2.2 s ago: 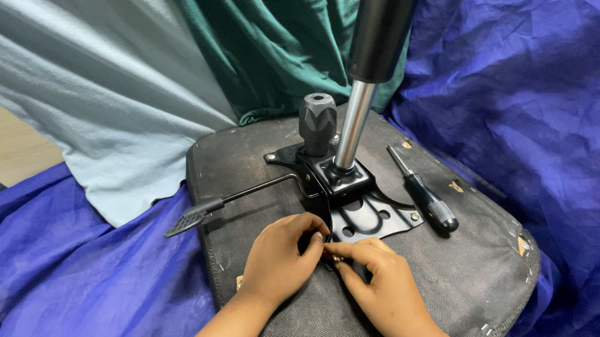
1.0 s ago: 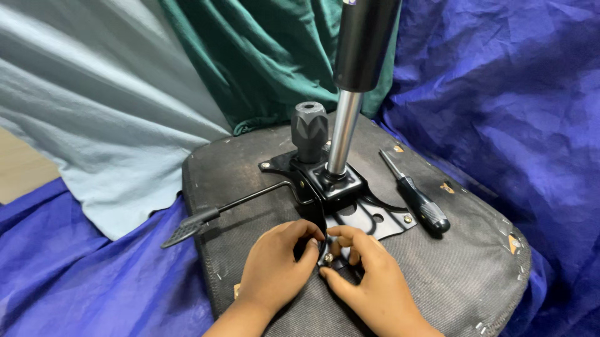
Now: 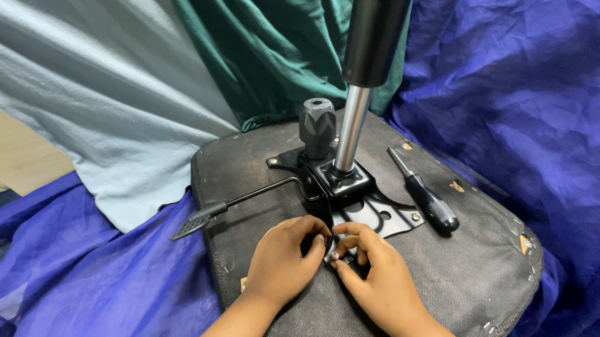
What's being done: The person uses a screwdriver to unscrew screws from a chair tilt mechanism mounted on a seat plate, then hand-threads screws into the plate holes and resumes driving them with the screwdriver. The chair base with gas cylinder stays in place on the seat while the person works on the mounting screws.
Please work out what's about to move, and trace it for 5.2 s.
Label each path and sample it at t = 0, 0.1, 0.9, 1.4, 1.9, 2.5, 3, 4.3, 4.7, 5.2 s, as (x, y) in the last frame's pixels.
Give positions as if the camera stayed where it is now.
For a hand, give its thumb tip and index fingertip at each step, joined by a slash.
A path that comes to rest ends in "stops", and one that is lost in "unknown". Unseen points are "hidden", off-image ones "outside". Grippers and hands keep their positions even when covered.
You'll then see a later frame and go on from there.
right hand: (336, 266)/(337, 227) (335, 267)/(338, 228) (332, 265)/(336, 232) (331, 266)/(335, 221) (331, 266)/(335, 219) (333, 264)/(333, 224) (333, 269)/(333, 215) (333, 263)/(334, 248) (329, 262)/(335, 242) (338, 263)/(340, 221)

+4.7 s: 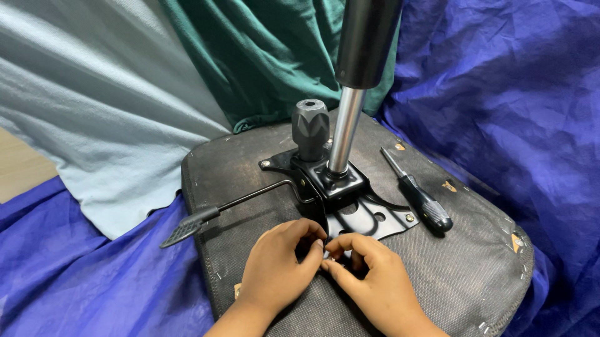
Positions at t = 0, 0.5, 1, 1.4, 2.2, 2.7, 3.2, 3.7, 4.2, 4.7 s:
left hand: (318, 243)/(317, 237) (323, 245)/(320, 237) (324, 244)/(323, 236) (328, 246)/(329, 235) (339, 263)/(335, 254) (342, 265)/(324, 257) (339, 272)/(322, 257) (338, 269)/(334, 249) (343, 271)/(331, 255) (337, 266)/(337, 247)
right hand: (325, 266)/(331, 245) (335, 267)/(335, 224) (329, 272)/(335, 224) (335, 272)/(339, 221) (345, 258)/(346, 226) (346, 258)/(347, 225) (346, 260)/(347, 226) (347, 260)/(346, 226) (346, 260)/(344, 230) (344, 260)/(340, 237)

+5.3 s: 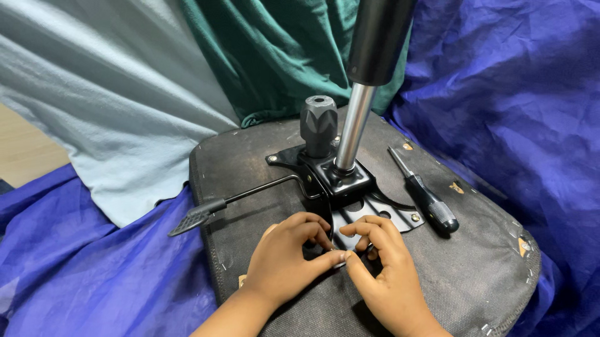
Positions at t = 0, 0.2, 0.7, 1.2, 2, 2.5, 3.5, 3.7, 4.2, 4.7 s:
brass-colored screw: (334, 251) (333, 251) (332, 252) (331, 253) (331, 252) (331, 249) (332, 234) (308, 212) stops
office chair seat with tilt mechanism and gas cylinder: (352, 211) (352, 211) (352, 211) (352, 211) (352, 211) (352, 211) (352, 211) (352, 211) (352, 211) (352, 194)
left hand: (343, 257)/(325, 251) (338, 256)/(334, 245) (340, 257)/(329, 249) (340, 262)/(325, 250) (339, 260)/(324, 252) (337, 264)/(328, 241) (337, 243)/(331, 236) (312, 224)/(308, 193) (312, 231)/(310, 191) (410, 252)/(412, 222)
right hand: (348, 258)/(343, 235) (348, 257)/(343, 234) (348, 257)/(344, 234) (349, 257)/(345, 233) (346, 256)/(342, 236) (336, 260)/(333, 243) (343, 255)/(345, 231) (355, 242)/(363, 216) (353, 242)/(359, 217) (425, 177)/(433, 159)

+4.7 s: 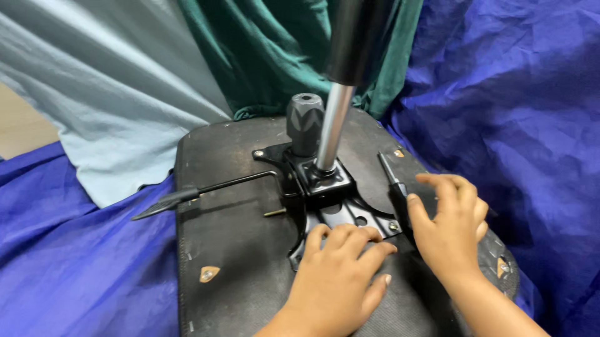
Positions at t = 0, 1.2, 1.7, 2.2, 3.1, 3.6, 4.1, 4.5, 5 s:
black-handled screwdriver: (398, 195) (478, 157) (444, 172) (455, 174) (457, 178) (456, 178) (452, 176) (444, 180) (439, 174)
brass-colored screw: (393, 227) (393, 227) (393, 227) (393, 227) (404, 235) (410, 241) stops
office chair seat with tilt mechanism and gas cylinder: (330, 215) (329, 234) stops
left hand: (386, 280)/(389, 248) (390, 263)/(380, 252) (392, 279)/(401, 253) (400, 267)/(398, 238) (408, 252)/(404, 244) (409, 246)/(401, 238) (408, 247)/(400, 239) (408, 246)/(400, 241) (407, 245)/(396, 242)
right hand: (409, 198)/(418, 180) (466, 132)/(477, 111) (423, 148)/(431, 125) (432, 146)/(439, 125) (431, 153)/(434, 132) (424, 161)/(422, 137) (422, 158)/(414, 135) (409, 155)/(404, 148) (401, 156)/(400, 110)

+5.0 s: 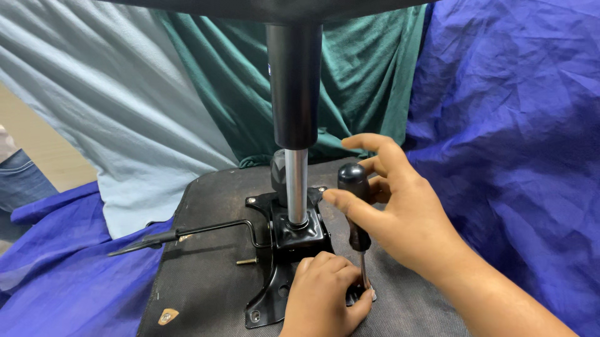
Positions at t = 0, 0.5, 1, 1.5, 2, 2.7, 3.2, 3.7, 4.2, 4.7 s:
black-handled screwdriver: (358, 223) (369, 228) (373, 230) (376, 229) (373, 227) (380, 227) (376, 229) (382, 234) (386, 240) (390, 247)
right hand: (331, 199)/(343, 154) (345, 184)/(352, 170) (356, 185)/(359, 169) (363, 183)/(364, 170) (364, 182)/(363, 165) (383, 180)/(373, 162) (378, 188)/(369, 159) (393, 190)/(382, 168) (394, 193)/(382, 169) (394, 200)/(384, 175)

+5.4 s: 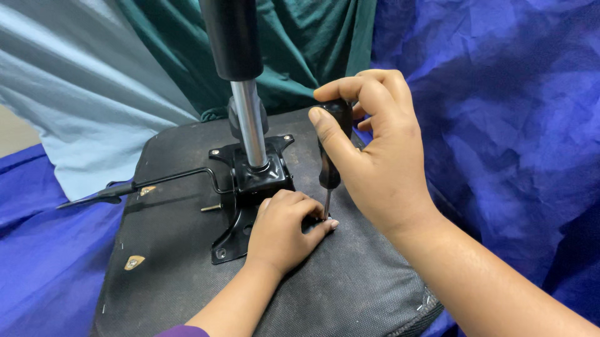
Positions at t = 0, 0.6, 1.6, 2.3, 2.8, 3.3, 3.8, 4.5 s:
left hand: (334, 229)/(317, 221) (334, 229)/(318, 221) (334, 229)/(317, 214) (333, 229)/(317, 211) (336, 228)/(319, 212) (336, 228)/(318, 212) (336, 229)/(319, 213) (273, 178)/(283, 184)
right hand: (321, 116)/(324, 95) (343, 108)/(342, 73) (348, 107)/(341, 81) (321, 115)/(335, 87) (324, 108)/(328, 82) (307, 112)/(315, 92) (315, 103)/(316, 82) (327, 99)/(325, 83)

